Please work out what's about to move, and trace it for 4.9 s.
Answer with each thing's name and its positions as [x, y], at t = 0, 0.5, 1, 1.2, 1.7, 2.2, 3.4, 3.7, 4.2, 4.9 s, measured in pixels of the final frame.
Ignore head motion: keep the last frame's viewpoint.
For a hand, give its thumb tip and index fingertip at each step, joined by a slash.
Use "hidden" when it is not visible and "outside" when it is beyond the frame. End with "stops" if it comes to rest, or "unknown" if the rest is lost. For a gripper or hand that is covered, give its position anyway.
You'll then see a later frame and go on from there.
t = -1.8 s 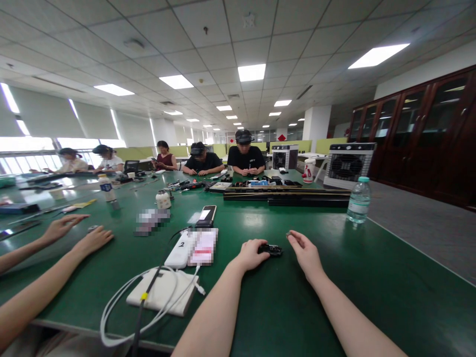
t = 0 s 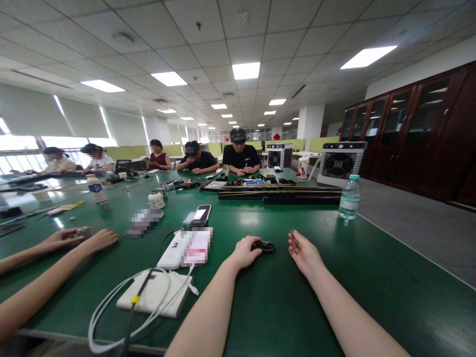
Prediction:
small USB receiver: [292, 232] [290, 232] [287, 231] [279, 232] hidden hidden hidden hidden hidden hidden
right hand: [292, 232]/[292, 233] [290, 231]/[292, 233] [287, 232]/[287, 232] [279, 233]/[280, 230] [272, 248]/[268, 243] [273, 256]/[267, 247] [274, 253]/[269, 243] stops

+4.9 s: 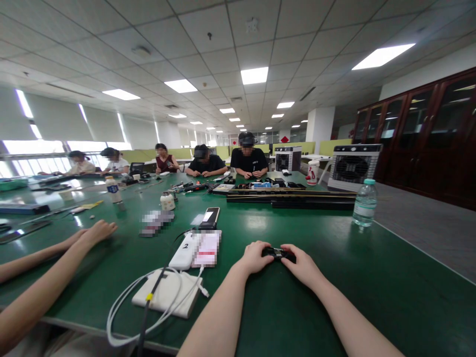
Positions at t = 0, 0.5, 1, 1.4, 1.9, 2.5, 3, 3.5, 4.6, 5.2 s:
small USB receiver: hidden hidden hidden hidden hidden hidden [283, 242] [292, 238] [300, 237] [293, 236]
right hand: [284, 259]/[279, 248] [281, 259]/[276, 255] [279, 258]/[277, 256] [280, 259]/[276, 256] [280, 260]/[276, 255] [280, 260]/[275, 255] [284, 248]/[282, 243] [292, 239]/[293, 238] [300, 237]/[303, 238] [295, 238]/[295, 236]

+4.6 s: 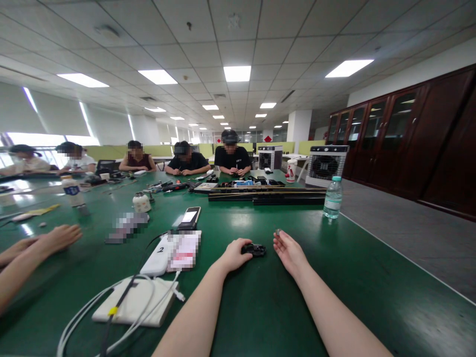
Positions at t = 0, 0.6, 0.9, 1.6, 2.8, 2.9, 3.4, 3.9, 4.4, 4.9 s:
small USB receiver: [277, 231] [271, 231] [262, 236] hidden hidden hidden hidden hidden hidden hidden
right hand: [277, 232]/[279, 232] [272, 232]/[272, 231] [263, 240]/[261, 235] [260, 249]/[255, 244] [262, 256]/[256, 246] stops

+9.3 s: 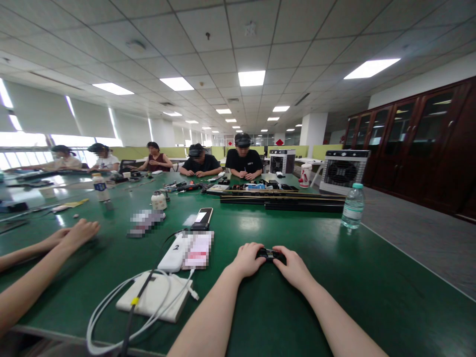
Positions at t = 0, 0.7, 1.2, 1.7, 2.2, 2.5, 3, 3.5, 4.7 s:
right hand: [276, 260]/[271, 250] [276, 260]/[272, 250] [273, 263]/[269, 256] [274, 263]/[269, 256] [274, 262]/[269, 256] [273, 262]/[269, 256] [273, 262]/[269, 256] [273, 262]/[269, 256] [287, 242]/[285, 238]

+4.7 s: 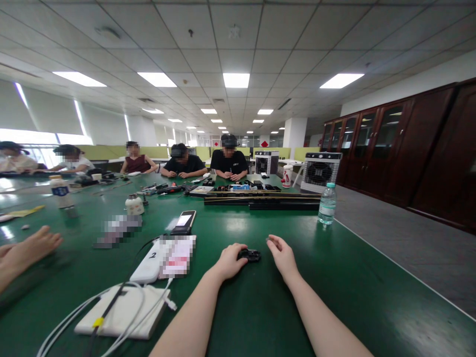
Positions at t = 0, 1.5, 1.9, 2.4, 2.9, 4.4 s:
small USB receiver: [268, 238] [266, 240] [259, 243] hidden hidden hidden
right hand: [268, 241]/[267, 237] [265, 242]/[266, 238] [260, 247]/[260, 242] [256, 255]/[252, 250] [254, 261]/[249, 255] [255, 261]/[251, 257]

